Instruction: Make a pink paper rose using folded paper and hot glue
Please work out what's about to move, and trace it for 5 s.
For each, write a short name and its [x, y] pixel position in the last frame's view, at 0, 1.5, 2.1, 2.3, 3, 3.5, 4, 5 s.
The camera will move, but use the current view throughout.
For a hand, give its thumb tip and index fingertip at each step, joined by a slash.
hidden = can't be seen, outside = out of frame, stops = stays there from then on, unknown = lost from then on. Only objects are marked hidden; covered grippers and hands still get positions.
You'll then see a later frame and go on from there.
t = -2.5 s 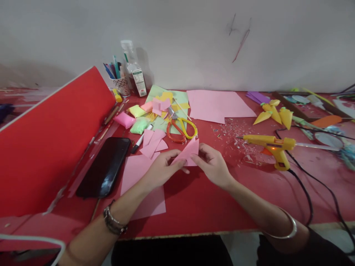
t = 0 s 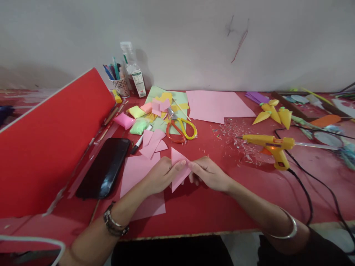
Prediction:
small folded pink paper triangle: [179, 166] [181, 163] [181, 161] [181, 159] [178, 154] [179, 156] [180, 158] [180, 159]
left hand: [187, 161]/[176, 180] [185, 162]/[180, 172] [186, 159]/[172, 170] [185, 158]/[171, 171] [180, 151]/[167, 168] [180, 152]/[166, 170] [179, 153]/[175, 171] [187, 162]/[182, 178]
right hand: [187, 163]/[193, 184] [187, 163]/[194, 164] [188, 158]/[192, 156] [187, 157]/[190, 165] [189, 158]/[193, 168] [196, 159]/[190, 158] [189, 163]/[184, 163] [189, 160]/[192, 164]

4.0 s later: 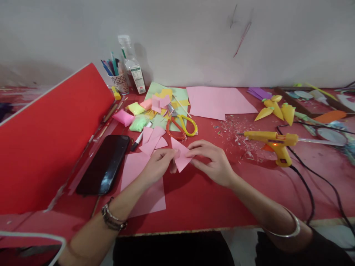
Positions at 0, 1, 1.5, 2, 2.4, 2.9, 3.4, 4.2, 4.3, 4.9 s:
small folded pink paper triangle: [181, 154] [181, 155] [180, 153] [180, 150] [182, 152] [181, 150] [181, 150] [177, 160] stops
left hand: [179, 149]/[175, 168] [187, 159]/[182, 175] [188, 160]/[183, 176] [184, 153]/[181, 176] [187, 158]/[181, 179] [186, 157]/[179, 175] [185, 155]/[179, 175] [187, 168]/[182, 177] [188, 167]/[183, 180] [187, 163]/[184, 179]
right hand: [190, 159]/[184, 160] [189, 157]/[193, 161] [189, 157]/[188, 157] [188, 158]/[186, 160] [186, 163]/[190, 174] [188, 157]/[187, 172] [192, 158]/[193, 170] [192, 170]/[197, 178] [193, 169]/[193, 177] [194, 165]/[190, 172]

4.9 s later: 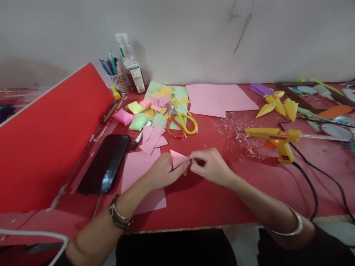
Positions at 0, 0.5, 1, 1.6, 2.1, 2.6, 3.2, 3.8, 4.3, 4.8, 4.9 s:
small folded pink paper triangle: [177, 158] [179, 157] [179, 157] [178, 159] [178, 155] [180, 155] [182, 156] [185, 154] [186, 164] [191, 157] [192, 156]
left hand: [187, 161]/[184, 177] [189, 160]/[188, 177] [191, 162]/[185, 182] [189, 161]/[184, 181] [188, 159]/[180, 180] [183, 154]/[179, 166] [186, 155]/[184, 158] [179, 147]/[177, 160] [185, 157]/[185, 161] [176, 154]/[178, 158] [176, 155]/[178, 159]
right hand: [194, 163]/[190, 170] [195, 162]/[192, 170] [193, 165]/[190, 170] [191, 164]/[192, 174] [188, 162]/[195, 174] [191, 153]/[189, 159] [190, 154]/[192, 161] [191, 150]/[193, 159] [186, 158]/[192, 171] [196, 147]/[203, 163] [197, 145]/[204, 161]

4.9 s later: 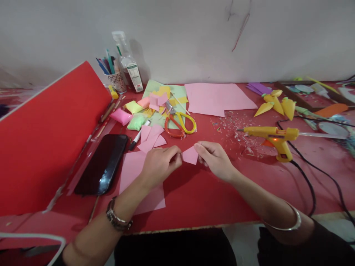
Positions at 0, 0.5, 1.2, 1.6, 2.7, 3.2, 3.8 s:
small folded pink paper triangle: [190, 155] [194, 165] [188, 171] [184, 160] [191, 140] [183, 148] [186, 148]
left hand: [175, 154]/[177, 158] [186, 163]/[182, 168] [179, 155]/[168, 172] [171, 145]/[163, 163] [176, 144]/[174, 160] [171, 143]/[170, 159] [172, 174]/[174, 151]
right hand: [195, 145]/[203, 161] [194, 158]/[195, 170] [195, 166]/[205, 172] [193, 160]/[187, 157] [191, 147]/[186, 144] [191, 150]/[189, 155] [192, 146]/[189, 140]

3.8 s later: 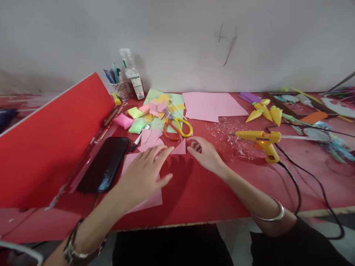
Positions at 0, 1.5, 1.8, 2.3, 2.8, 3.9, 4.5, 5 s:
pink paper sheet: [141, 181] [199, 161] [207, 180] [208, 185] [203, 187] [200, 185] stops
left hand: [168, 173]/[171, 152] [175, 193]/[181, 169] [188, 194]/[192, 165] [197, 182]/[201, 159] [200, 184]/[196, 156] [201, 200]/[193, 161] stops
right hand: [188, 148]/[185, 142] [218, 172]/[216, 149] [223, 213]/[210, 179] [226, 192]/[221, 198] [196, 176]/[204, 181] [194, 171]/[204, 174] [193, 171]/[202, 174] [194, 171]/[200, 173]

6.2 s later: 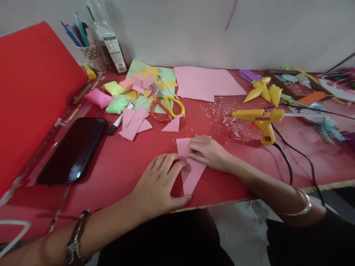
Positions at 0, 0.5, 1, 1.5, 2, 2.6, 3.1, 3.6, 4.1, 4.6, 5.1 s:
pink paper sheet: [191, 166] [192, 167] [192, 166] [192, 166] [194, 160] [194, 161] [195, 161] [194, 162] [195, 158] [191, 160] [197, 160]
left hand: [190, 193]/[185, 166] [189, 195]/[191, 172] [187, 199]/[191, 172] [187, 200]/[193, 171] [186, 200]/[192, 171] [188, 200]/[193, 171] [180, 212]/[195, 193] [184, 233]/[190, 209] [187, 234]/[201, 188] [172, 232]/[190, 201] [187, 201]/[195, 178]
right hand: [185, 154]/[192, 157] [186, 153]/[192, 157] [185, 153]/[192, 156] [187, 153]/[190, 154] [204, 220]/[189, 199] [223, 161]/[212, 154] [224, 164]/[210, 152] [224, 165]/[210, 153] [212, 193]/[199, 174] [224, 159]/[214, 146] [209, 165]/[197, 144]

